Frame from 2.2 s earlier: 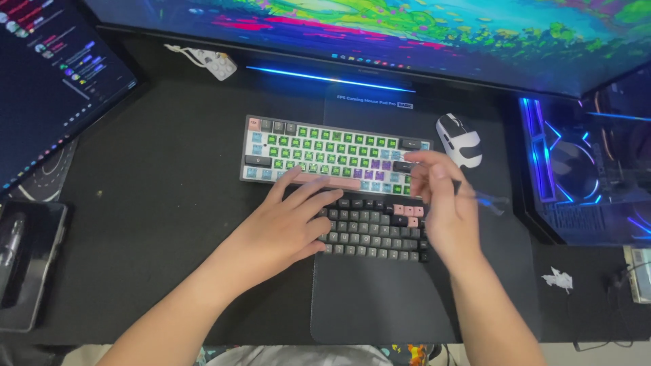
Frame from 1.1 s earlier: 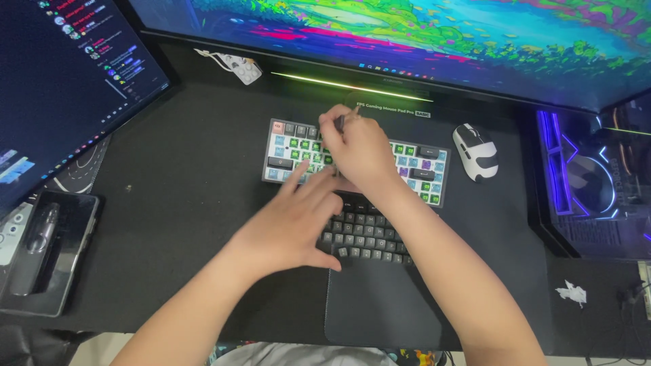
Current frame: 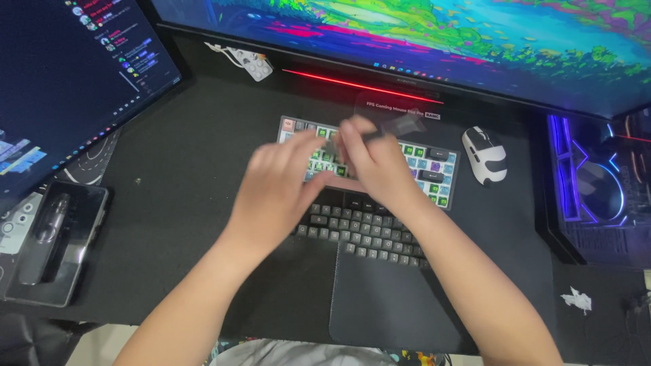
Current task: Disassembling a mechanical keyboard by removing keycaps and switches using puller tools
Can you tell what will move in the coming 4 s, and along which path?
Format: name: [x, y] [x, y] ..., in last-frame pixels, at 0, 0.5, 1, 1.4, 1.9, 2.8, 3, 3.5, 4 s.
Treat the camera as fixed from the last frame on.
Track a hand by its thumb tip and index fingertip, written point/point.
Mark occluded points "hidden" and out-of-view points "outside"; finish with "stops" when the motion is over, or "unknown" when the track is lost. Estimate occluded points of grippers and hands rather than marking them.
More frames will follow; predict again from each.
keycap puller with black handle: [378, 133] [428, 227] [435, 218] [439, 217] [435, 222] [429, 221] [434, 221] [489, 207] [423, 177]
dark gray keycap: [331, 147] [372, 222] [370, 229] [341, 251] [347, 249] stops
left hand: [331, 177]/[323, 143] [376, 232]/[387, 209] [368, 235]/[369, 222] [334, 262]/[335, 249] [341, 260]/[340, 246] [342, 259]/[331, 247] [342, 257]/[331, 248] [342, 257]/[329, 249] [306, 177]/[299, 159]
right hand: [343, 127]/[337, 153] [395, 213]/[383, 197] [405, 206]/[391, 202] [407, 204]/[397, 203] [404, 208]/[392, 207] [399, 208]/[386, 209] [408, 202]/[390, 200] [480, 182]/[442, 172] [377, 178]/[372, 167]

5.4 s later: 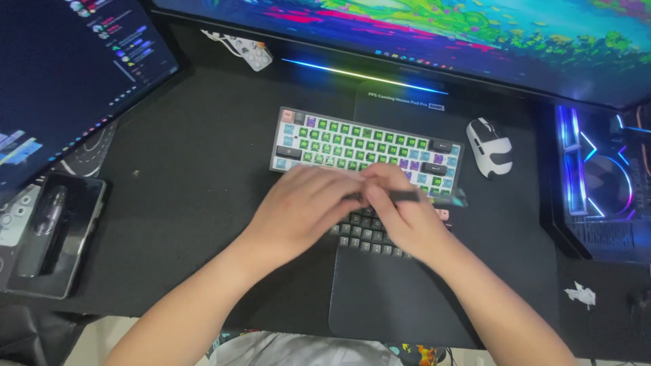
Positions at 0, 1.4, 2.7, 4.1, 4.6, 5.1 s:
keycap puller with black handle: [404, 196] [426, 211] [328, 103] [415, 203] [422, 208] [419, 219]
dark gray keycap: [299, 118] [299, 118] [299, 118] [362, 208] [328, 234] [323, 239]
left hand: [355, 205]/[366, 184] [323, 247]/[329, 231] [267, 123]/[257, 113] [365, 216]/[378, 202] [323, 245]/[324, 229] [314, 246]/[320, 236]
right hand: [372, 190]/[362, 176] [395, 207]/[383, 203] [304, 105]/[299, 116] [387, 199]/[376, 191] [395, 202]/[381, 196] [389, 205]/[378, 199]

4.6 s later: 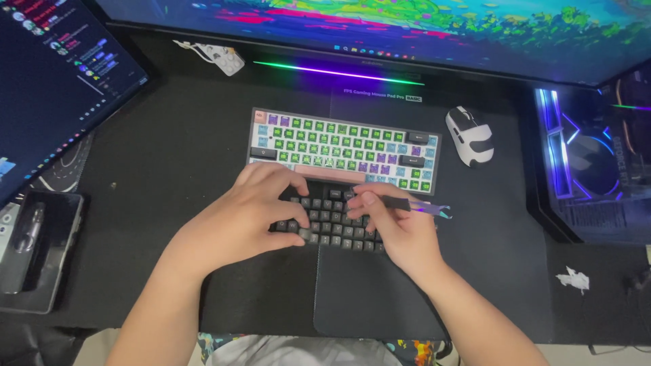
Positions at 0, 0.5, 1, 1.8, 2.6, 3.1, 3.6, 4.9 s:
keycap puller with black handle: [395, 202] [392, 213] [402, 205] [280, 102] [276, 83] [377, 189] [401, 210] [433, 196]
pink Esc keycap: [260, 117] [260, 117] [260, 117] hidden [253, 113] [298, 160] [346, 211] [291, 237]
left hand: [298, 246]/[297, 229] [294, 247]/[298, 237] [295, 254]/[297, 230] [227, 133]/[220, 127] [248, 138]/[241, 110] [323, 199]/[333, 180] [340, 218]/[346, 201] [283, 242]/[286, 239]
right hand: [367, 198]/[354, 193] [360, 201]/[351, 197] [386, 186]/[362, 181] [256, 109]/[260, 118] [250, 83]/[257, 106] [342, 177]/[327, 187] [366, 204]/[352, 199] [391, 197]/[402, 181]

